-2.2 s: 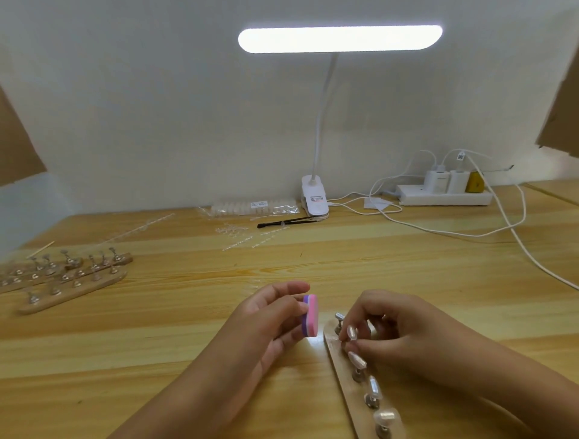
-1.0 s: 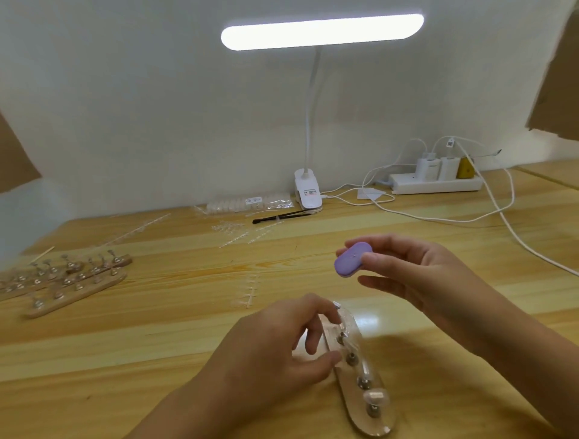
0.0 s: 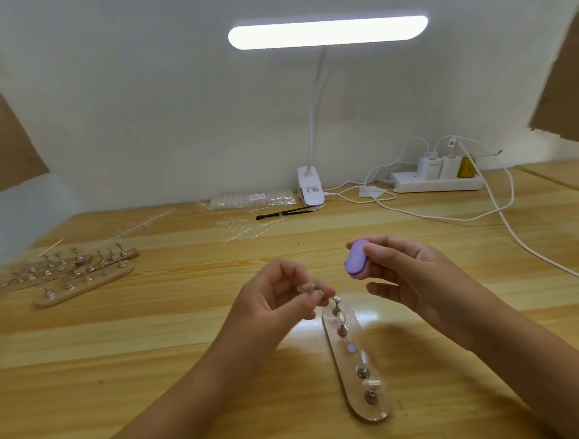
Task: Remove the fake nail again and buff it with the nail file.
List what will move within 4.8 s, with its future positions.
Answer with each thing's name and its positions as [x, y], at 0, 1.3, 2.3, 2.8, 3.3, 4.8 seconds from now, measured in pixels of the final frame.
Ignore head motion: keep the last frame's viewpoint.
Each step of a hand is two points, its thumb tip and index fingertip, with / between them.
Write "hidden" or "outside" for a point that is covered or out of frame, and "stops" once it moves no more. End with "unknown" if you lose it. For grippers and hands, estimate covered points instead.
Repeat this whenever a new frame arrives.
pink and purple nail buffer: [357, 259] [342, 287] [344, 276] [347, 272] [350, 272] [323, 295]
fake nail on metal peg: [308, 290] [326, 290] [308, 275] [319, 282] [319, 285] [313, 285]
left hand: [323, 298]/[311, 289] [334, 297]/[335, 292] [315, 278]/[330, 274] [325, 292]/[328, 285] [313, 282]/[325, 273] [316, 284]/[320, 277]
right hand: [369, 248]/[345, 245] [346, 277]/[332, 271] [351, 269]/[343, 259] [345, 271]/[358, 275] [350, 277]/[332, 254] [330, 298]/[323, 274]

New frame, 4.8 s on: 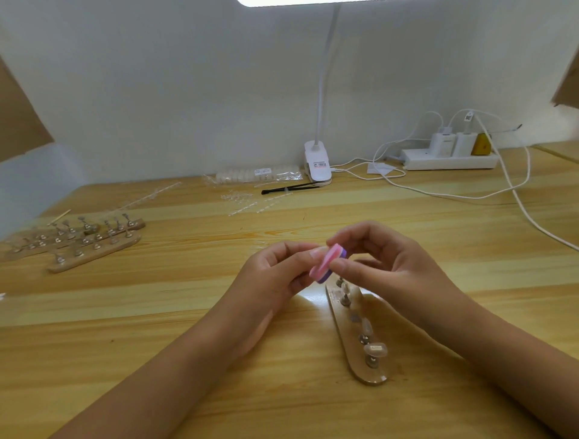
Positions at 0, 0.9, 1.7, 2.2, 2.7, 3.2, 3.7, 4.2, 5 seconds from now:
pink and purple nail buffer: [328, 263] [337, 250] [338, 250] [338, 254] [339, 253] [339, 257] [333, 258] [336, 266] [338, 253]
right hand: [335, 265]/[329, 243] [345, 252]/[332, 230] [344, 253]/[333, 232] [342, 257]/[333, 238] [345, 254]/[334, 237] [344, 257]/[332, 241] [341, 259]/[339, 244] [342, 256]/[337, 246] [346, 253]/[343, 236]

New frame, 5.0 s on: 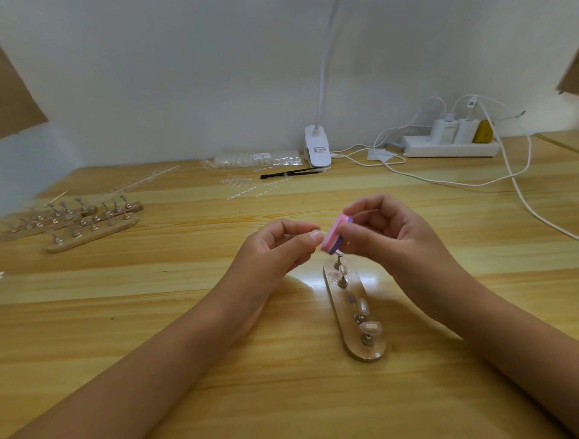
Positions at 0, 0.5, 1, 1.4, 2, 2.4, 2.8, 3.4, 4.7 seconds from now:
pink and purple nail buffer: [337, 234] [340, 229] [333, 248] [337, 238] [343, 234] [344, 236] [339, 247] [342, 241] [324, 247]
left hand: [320, 237]/[324, 232] [321, 237]/[324, 229] [321, 242]/[327, 233] [324, 243]/[333, 234] [328, 240]/[338, 228] [328, 242]/[336, 233] [324, 240]/[332, 232] [326, 242]/[332, 235] [326, 237]/[321, 231]
right hand: [344, 234]/[342, 218] [350, 224]/[348, 218] [340, 238]/[336, 228] [345, 234]/[340, 222] [358, 228]/[343, 216] [359, 227]/[338, 211] [353, 235]/[332, 222] [357, 230]/[337, 217] [341, 244]/[337, 233]

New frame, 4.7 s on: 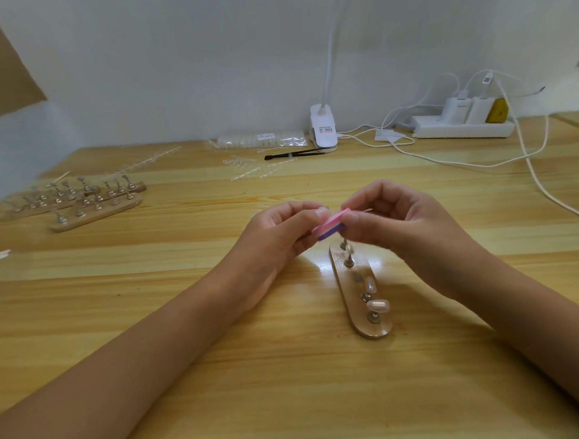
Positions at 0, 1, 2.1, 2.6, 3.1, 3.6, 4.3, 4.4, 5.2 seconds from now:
pink and purple nail buffer: [332, 224] [339, 224] [365, 192] [367, 191] [362, 195] [358, 199] [391, 169] [388, 171] [372, 203]
fake nail on metal peg: [323, 212] [324, 213] [358, 267] [357, 273] [356, 270] stops
fake nail on metal peg: [369, 291] [369, 291] [369, 291] [369, 291] [369, 291] [369, 291] [369, 291] [367, 289] [340, 214]
left hand: [334, 214]/[328, 210] [327, 215]/[332, 213] [358, 259]/[358, 267] [353, 279]/[347, 276] [358, 283]/[339, 235] [365, 274]/[341, 229] [368, 291]/[368, 276] [366, 290]/[360, 279] [352, 228]/[343, 219]
right hand: [349, 222]/[345, 211] [354, 215]/[343, 205] [381, 183]/[368, 176] [385, 179]/[371, 172] [377, 185]/[364, 178] [373, 189]/[361, 181] [404, 158]/[394, 159] [400, 161]/[392, 160] [380, 186]/[357, 183]

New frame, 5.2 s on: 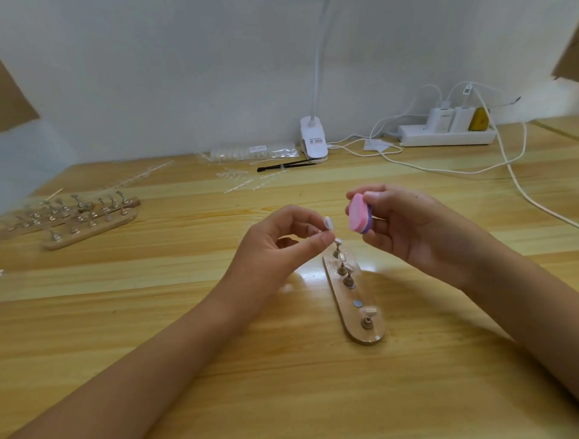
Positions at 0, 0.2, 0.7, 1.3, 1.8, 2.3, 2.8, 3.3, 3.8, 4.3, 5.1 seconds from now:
pink and purple nail buffer: [360, 214] [347, 229] [348, 228] [333, 235] [338, 221] [342, 207] [350, 211] [348, 216] [345, 226] [337, 225] [328, 242]
fake nail on metal peg: [328, 226] [326, 227] [330, 232] [323, 224] [319, 226] [316, 224] [320, 226] [324, 224] [322, 220] [323, 219] [319, 222]
left hand: [341, 238]/[332, 230] [335, 237]/[327, 233] [334, 223]/[334, 232] [325, 229]/[331, 221] [319, 227]/[328, 219] [314, 226]/[327, 218] [320, 231]/[333, 210] [323, 219]/[338, 211] [320, 222]/[326, 219] [323, 222]/[321, 216] [324, 228]/[316, 229]
right hand: [366, 197]/[345, 195] [353, 213]/[335, 210] [357, 212]/[337, 210] [343, 232]/[326, 216] [348, 222]/[337, 204] [356, 206]/[345, 192] [365, 199]/[344, 189] [358, 201]/[336, 190] [354, 212]/[332, 205] [351, 220]/[336, 209] [337, 235]/[328, 225]

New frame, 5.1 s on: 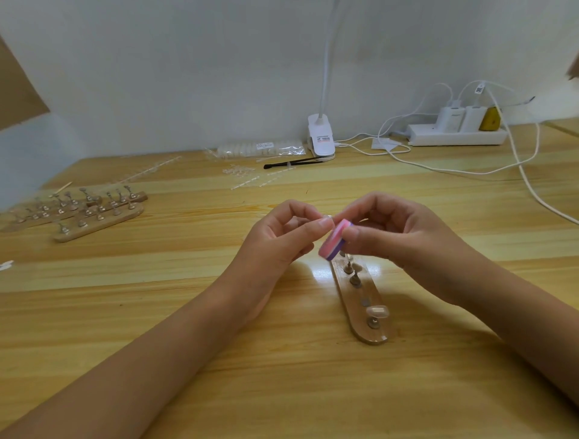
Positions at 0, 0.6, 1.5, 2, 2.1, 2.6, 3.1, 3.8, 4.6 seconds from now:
pink and purple nail buffer: [336, 240] [343, 229] [346, 222] [346, 223] [347, 226] [343, 234] [340, 241] [357, 203] [345, 225]
left hand: [331, 225]/[324, 226] [334, 229]/[316, 218] [330, 232]/[320, 220] [331, 231]/[328, 224] [333, 234]/[329, 227] [332, 228]/[328, 222] [333, 227]/[327, 225] [328, 222]/[323, 219] [333, 227]/[328, 222]
right hand: [346, 234]/[336, 223] [353, 225]/[340, 214] [356, 220]/[344, 206] [356, 219]/[344, 205] [356, 218]/[344, 206] [352, 226]/[338, 217] [348, 228]/[335, 219] [375, 195]/[371, 191] [350, 227]/[331, 204]

